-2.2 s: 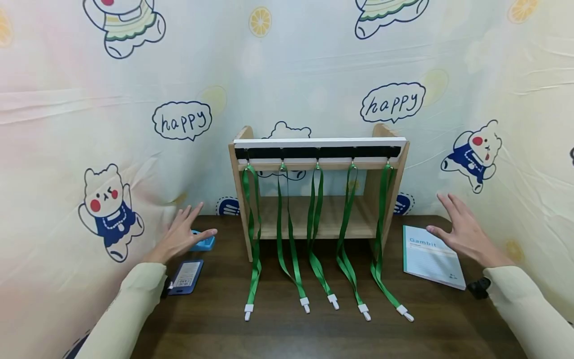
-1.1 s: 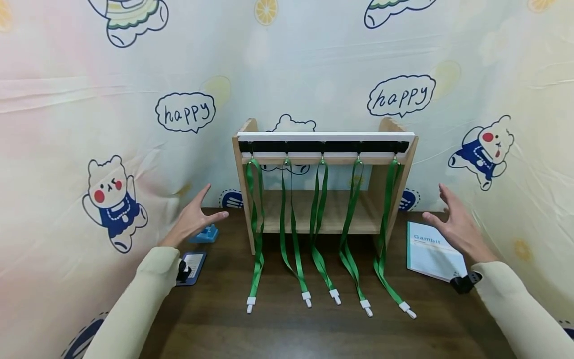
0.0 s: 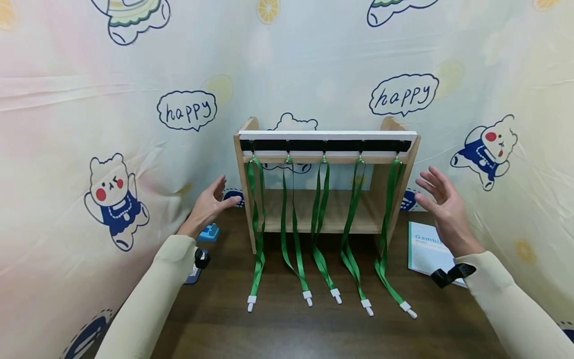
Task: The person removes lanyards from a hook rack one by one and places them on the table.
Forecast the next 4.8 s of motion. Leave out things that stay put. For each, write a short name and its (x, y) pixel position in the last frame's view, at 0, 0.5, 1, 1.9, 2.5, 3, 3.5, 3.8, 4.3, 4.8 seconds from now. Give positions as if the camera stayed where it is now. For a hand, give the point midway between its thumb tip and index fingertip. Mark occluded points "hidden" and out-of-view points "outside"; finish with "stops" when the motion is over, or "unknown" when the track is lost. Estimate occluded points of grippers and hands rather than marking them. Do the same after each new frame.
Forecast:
left hand: (223, 185) (233, 186) (238, 183) stops
right hand: (415, 180) (408, 178) (399, 174) (390, 170) (386, 170) (382, 167) (385, 164) (387, 164) (396, 165) (406, 173)

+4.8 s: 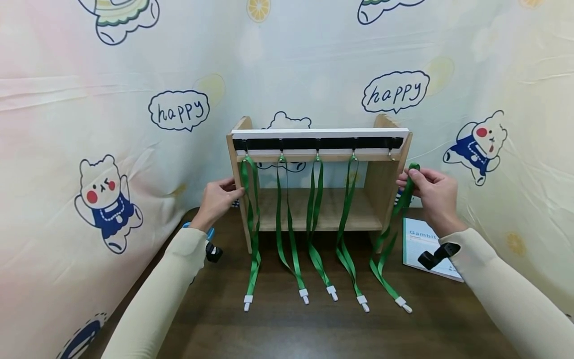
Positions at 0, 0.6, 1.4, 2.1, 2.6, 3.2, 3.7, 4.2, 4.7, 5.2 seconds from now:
green lanyard with white clip: (389, 234) (395, 243) (405, 260) (403, 269) (395, 273) (385, 273) (388, 274) stops
right hand: (399, 169) (408, 183) (409, 210) (393, 229) (375, 240) (371, 237) (379, 242) (383, 245) (387, 245) (390, 242)

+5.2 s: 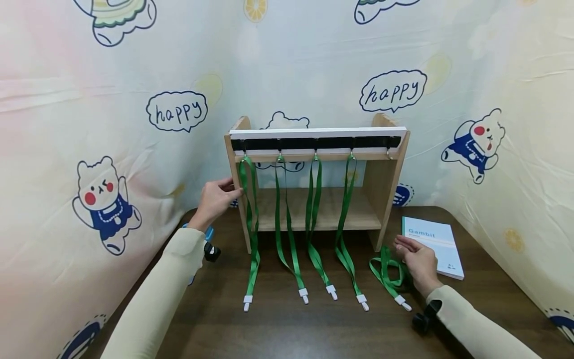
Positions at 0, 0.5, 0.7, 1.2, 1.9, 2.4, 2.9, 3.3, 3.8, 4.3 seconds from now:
right hand: (389, 241) (401, 226) (403, 217) (412, 193) (403, 157) (390, 156) (365, 158) (352, 159) (342, 165) (333, 166)

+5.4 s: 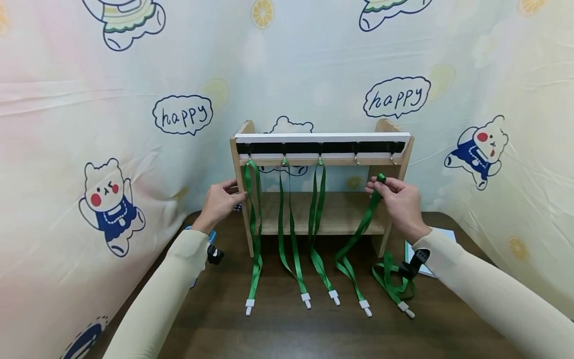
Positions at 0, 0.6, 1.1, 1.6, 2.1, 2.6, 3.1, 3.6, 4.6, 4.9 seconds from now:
green lanyard with white clip: (355, 239) (364, 251) (367, 268) (363, 271) (353, 277) stops
right hand: (364, 181) (379, 201) (372, 214) (356, 227) (339, 243) (339, 256) (340, 257) (342, 250) (361, 193) (356, 182)

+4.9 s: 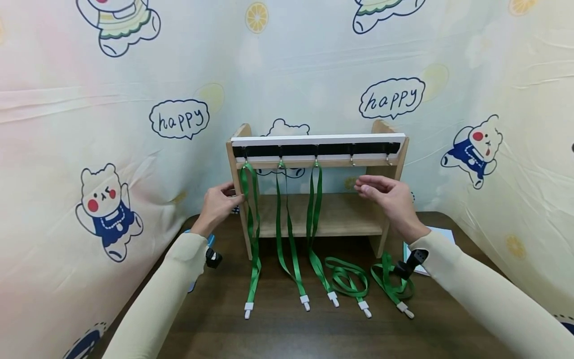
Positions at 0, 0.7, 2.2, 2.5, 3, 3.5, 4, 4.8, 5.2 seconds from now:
green lanyard with white clip: (311, 233) (311, 233) (309, 234) (314, 236) (312, 240) (318, 248) (326, 257) (316, 269) (316, 274)
right hand: (352, 183) (321, 174) (301, 170) (303, 170) (304, 178) (328, 195) (323, 209) (300, 229) (300, 245)

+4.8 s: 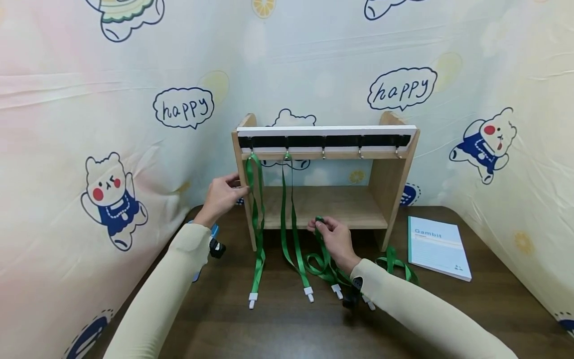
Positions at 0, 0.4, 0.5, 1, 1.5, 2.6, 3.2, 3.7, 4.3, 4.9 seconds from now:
right hand: (305, 223) (304, 238) (305, 241) (308, 243) (314, 231) (324, 173) (314, 167) (307, 166) (287, 163) (276, 164)

